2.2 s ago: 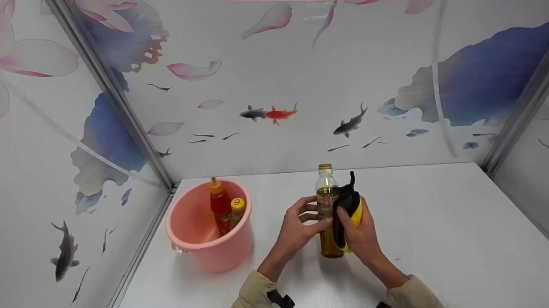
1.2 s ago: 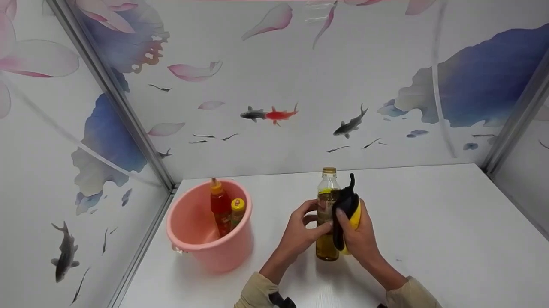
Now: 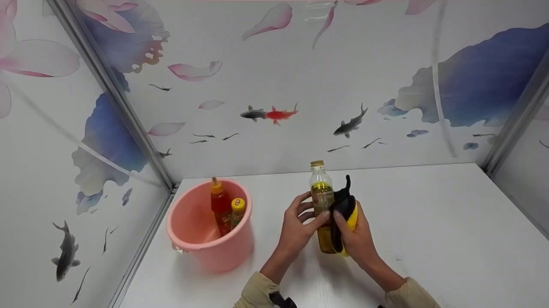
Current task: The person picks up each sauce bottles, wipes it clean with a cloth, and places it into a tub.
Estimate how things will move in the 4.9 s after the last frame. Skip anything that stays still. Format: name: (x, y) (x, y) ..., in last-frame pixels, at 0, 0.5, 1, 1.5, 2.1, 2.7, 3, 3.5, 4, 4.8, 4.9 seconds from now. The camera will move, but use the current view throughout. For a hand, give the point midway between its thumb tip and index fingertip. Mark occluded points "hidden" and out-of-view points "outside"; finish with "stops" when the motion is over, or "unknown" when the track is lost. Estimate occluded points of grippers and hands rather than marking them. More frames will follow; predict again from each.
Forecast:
left hand: (325, 202) (331, 209) (334, 210) (329, 205) (331, 208) (335, 212) (332, 208) (326, 203) (329, 206) stops

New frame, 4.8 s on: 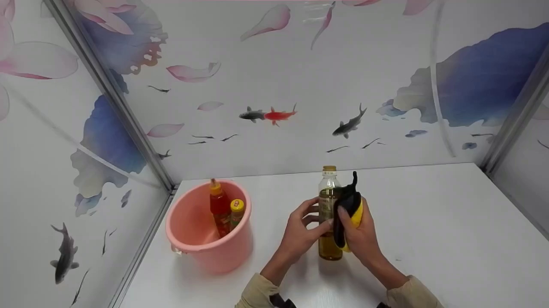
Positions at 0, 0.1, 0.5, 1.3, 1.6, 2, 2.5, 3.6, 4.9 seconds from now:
clear oil bottle with gold cap: (329, 214) (328, 212) (322, 206) (328, 212) (330, 214) (331, 214) (324, 207) (330, 215) (324, 210)

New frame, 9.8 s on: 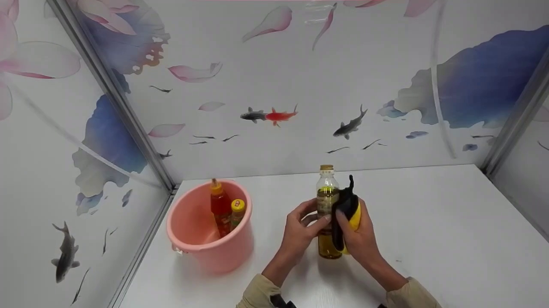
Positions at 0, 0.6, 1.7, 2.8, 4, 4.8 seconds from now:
clear oil bottle with gold cap: (328, 212) (321, 209) (327, 215) (314, 201) (216, 180) (205, 201)
black and yellow cloth: (346, 216) (340, 221) (346, 216) (340, 220) (359, 220) (359, 222)
left hand: (329, 207) (323, 204) (330, 207) (316, 195) (219, 177) (208, 196)
right hand: (343, 205) (337, 209) (343, 204) (337, 209) (358, 209) (357, 210)

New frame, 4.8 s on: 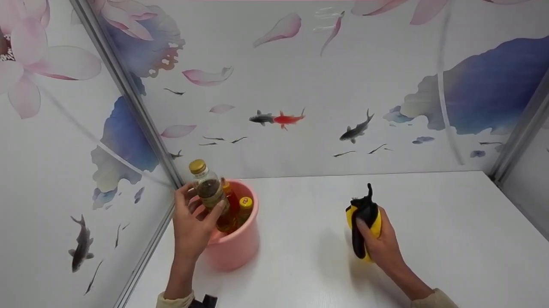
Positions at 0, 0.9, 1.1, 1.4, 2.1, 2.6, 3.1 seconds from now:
clear oil bottle with gold cap: (214, 198) (228, 214) (227, 216) (219, 219) (221, 224) stops
left hand: (216, 194) (236, 209) (233, 205) (230, 198) (255, 192) (292, 204) (302, 210)

